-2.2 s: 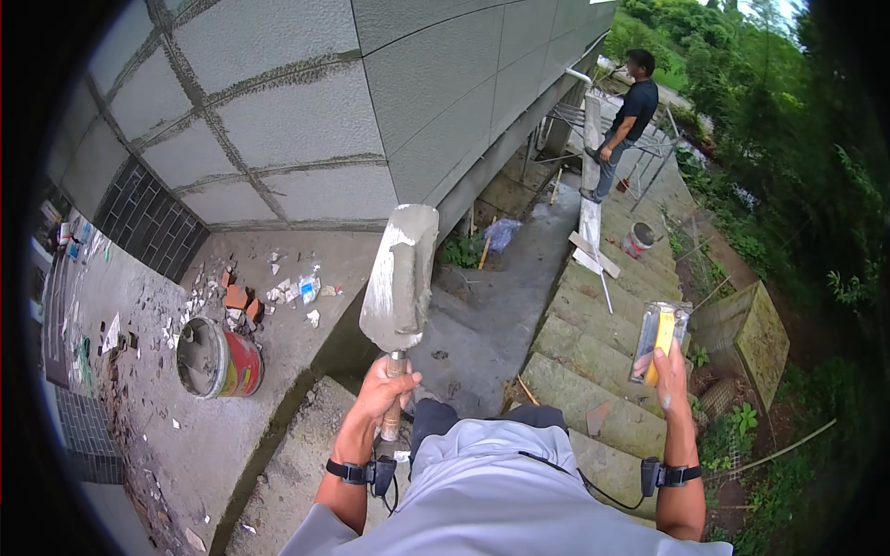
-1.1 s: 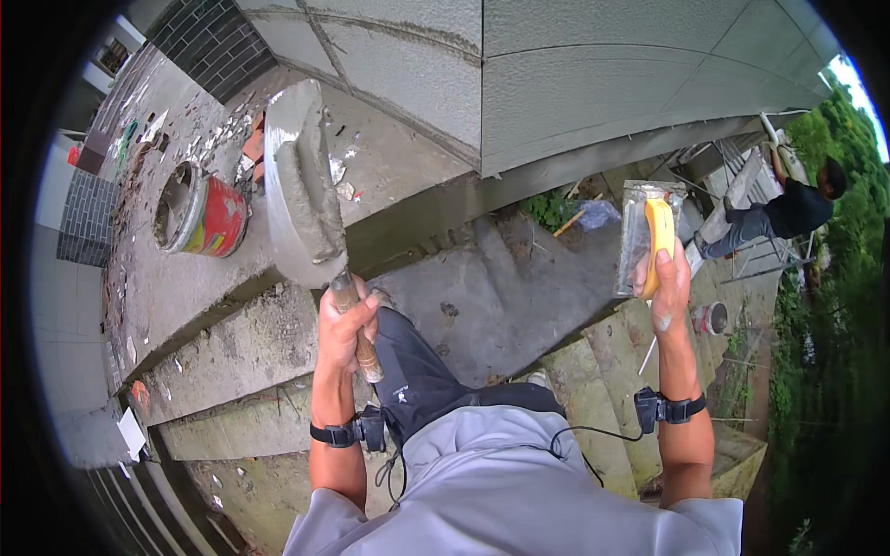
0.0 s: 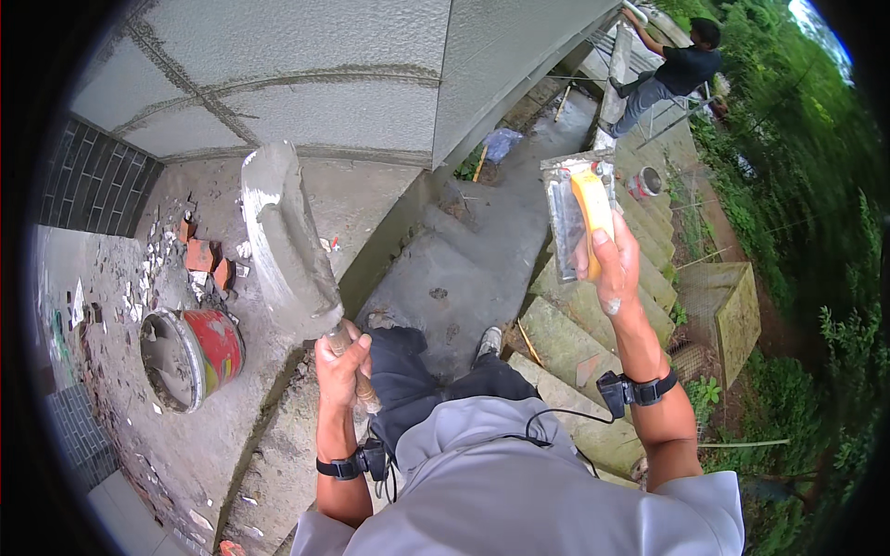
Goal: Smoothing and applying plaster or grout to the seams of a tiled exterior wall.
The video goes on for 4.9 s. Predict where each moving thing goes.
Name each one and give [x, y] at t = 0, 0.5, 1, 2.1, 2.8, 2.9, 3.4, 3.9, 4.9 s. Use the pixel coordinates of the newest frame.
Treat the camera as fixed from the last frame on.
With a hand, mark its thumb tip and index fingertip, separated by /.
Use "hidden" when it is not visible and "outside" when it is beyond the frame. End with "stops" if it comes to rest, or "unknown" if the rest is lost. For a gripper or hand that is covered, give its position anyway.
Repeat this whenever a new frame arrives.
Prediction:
metal trowel with wooden handle: [295, 264] [379, 198] [395, 136] [327, 243] [315, 286] [315, 286] [316, 266] [315, 277] [312, 282]
grout float with yellow handle: [584, 215] [543, 233] [599, 211] hidden hidden hidden hidden hidden outside
left hand: [369, 336]/[357, 339] [442, 297]/[426, 306] [471, 237]/[459, 239] [398, 326]/[383, 328] [380, 354]/[370, 360] [382, 353]/[372, 361] [389, 339]/[381, 351] [388, 346]/[379, 356] [385, 349]/[376, 355]
right hand: [599, 230]/[583, 225] [578, 296]/[539, 256] [577, 390]/[583, 275] unknown

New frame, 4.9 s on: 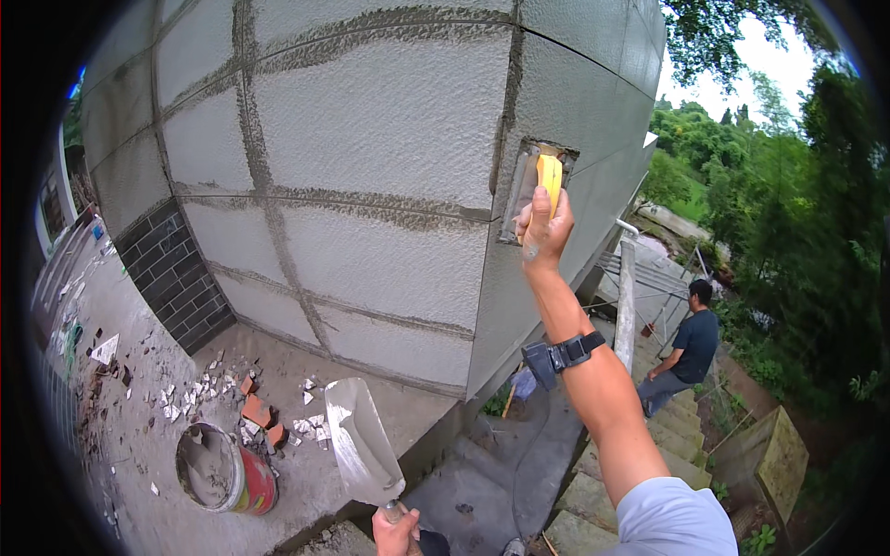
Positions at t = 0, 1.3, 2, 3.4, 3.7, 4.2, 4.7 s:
metal trowel with wooden handle: [367, 456] [390, 468] [392, 474] [389, 450] [381, 454] [380, 456] [387, 457]
grout float with yellow handle: [541, 190] [505, 288] [493, 317] [434, 154] [550, 43] [540, 51] [506, 127]
left hand: [416, 512]/[408, 515] [431, 519]/[422, 524] [432, 523]/[423, 527] [432, 508]/[423, 512] stops
right hand: [539, 185]/[534, 200] [515, 296]/[504, 294] [505, 328]/[495, 316] [430, 150]/[450, 155] [539, 27]/[543, 53] [514, 50]/[536, 59] [486, 132]/[510, 132]

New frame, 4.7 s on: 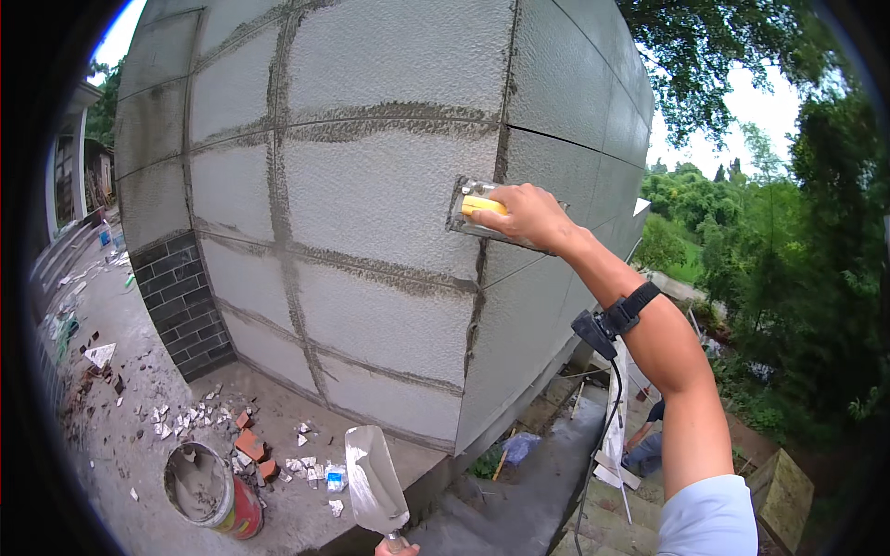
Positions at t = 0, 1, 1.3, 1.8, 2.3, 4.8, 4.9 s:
metal trowel with wooden handle: [377, 492] [374, 499] [381, 502] [384, 508] [399, 513] [487, 536] [491, 536]
grout float with yellow handle: [494, 211] [524, 199] [462, 334] [462, 361] [484, 368] [454, 444] [451, 447]
left hand: [415, 547]/[407, 549] [413, 552]/[405, 552] [417, 555]/[408, 555] outside outside outside outside
right hand: [476, 216]/[497, 215] [512, 206]/[527, 211] [452, 342]/[463, 331] [450, 371]/[464, 361] [474, 385]/[488, 379] [447, 458]/[458, 452] [443, 461]/[454, 455]

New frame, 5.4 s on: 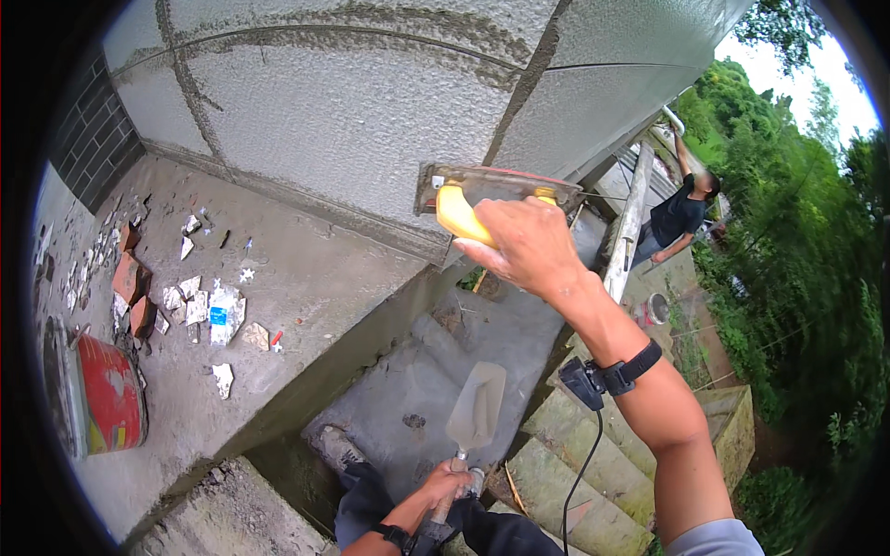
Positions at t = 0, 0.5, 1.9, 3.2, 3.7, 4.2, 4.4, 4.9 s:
metal trowel with wooden handle: [484, 419] [484, 419] [458, 441] [440, 430] [428, 429] [436, 418] [439, 420] [446, 425]
grout float with yellow handle: [487, 202] [496, 226] [592, 69] [730, 30] [503, 278] [513, 245] [500, 237] [496, 219]
right hand: [463, 248]/[490, 229] [467, 267]/[490, 250] [596, 107]/[604, 97] [742, 53]/[708, 57] [484, 296]/[489, 282] [493, 257]/[495, 244] [481, 255]/[486, 232] [482, 240]/[483, 218]

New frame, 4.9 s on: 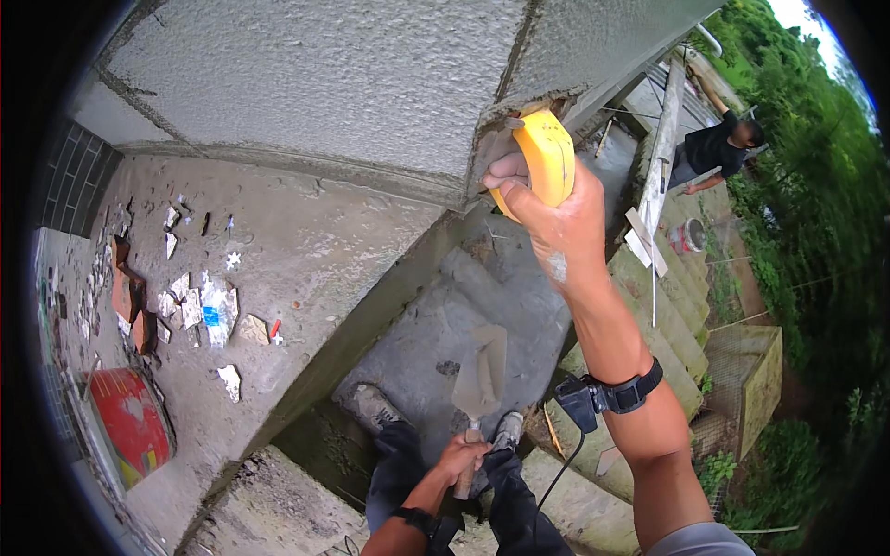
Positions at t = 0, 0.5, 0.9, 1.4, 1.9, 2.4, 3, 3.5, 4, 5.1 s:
metal trowel with wooden handle: [480, 384] [482, 384] [481, 385] [475, 381] [472, 376] [459, 389] [460, 430] [344, 524] [270, 550] [118, 385]
grout float with yellow handle: [533, 153] [528, 208] [527, 184] [541, 272] [535, 236] [551, 192] hidden hidden hidden hidden
left hand: [491, 446]/[484, 446] [492, 446]/[484, 445] [490, 449]/[483, 446] [488, 443]/[481, 442] [487, 441]/[479, 439] [480, 460]/[471, 455] [452, 542]/[437, 530] outside outside outside/[206, 555]
right hand: [515, 185]/[514, 153] [510, 225]/[513, 200] [512, 199]/[518, 175] [527, 287]/[553, 275] [516, 272]/[523, 247] [514, 238]/[528, 211] unknown

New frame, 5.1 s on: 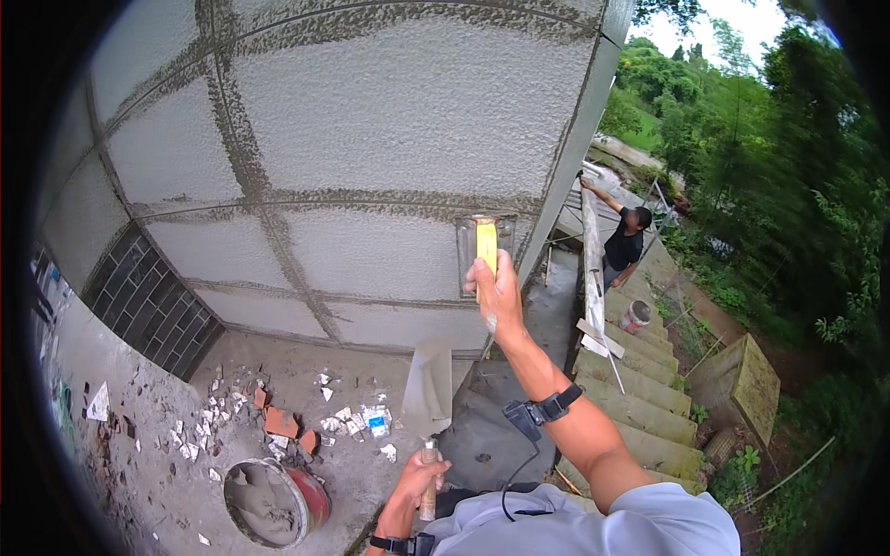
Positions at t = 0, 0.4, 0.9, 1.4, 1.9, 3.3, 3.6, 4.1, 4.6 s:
metal trowel with wooden handle: [428, 402] [397, 408] [405, 403] [421, 407] [306, 479] [249, 539] [249, 522] [271, 517] [279, 533]
grout float with yellow handle: [487, 254] [459, 274] [521, 317] [471, 386] [341, 467] [389, 402] [423, 411] [456, 410] [435, 415]
left hand: [448, 465]/[440, 464] [428, 469]/[420, 467] [436, 462]/[427, 462] [456, 476]/[448, 475] [368, 515]/[364, 520] outside [242, 544]/[243, 543] [264, 546]/[261, 541] outside
right hand: [474, 260]/[475, 263] [443, 279]/[461, 277] [522, 308]/[519, 312] [477, 360]/[470, 373] [373, 490]/[341, 471] [380, 406]/[389, 399] [416, 410]/[423, 407] [446, 405]/[453, 409] [429, 410]/[438, 409]

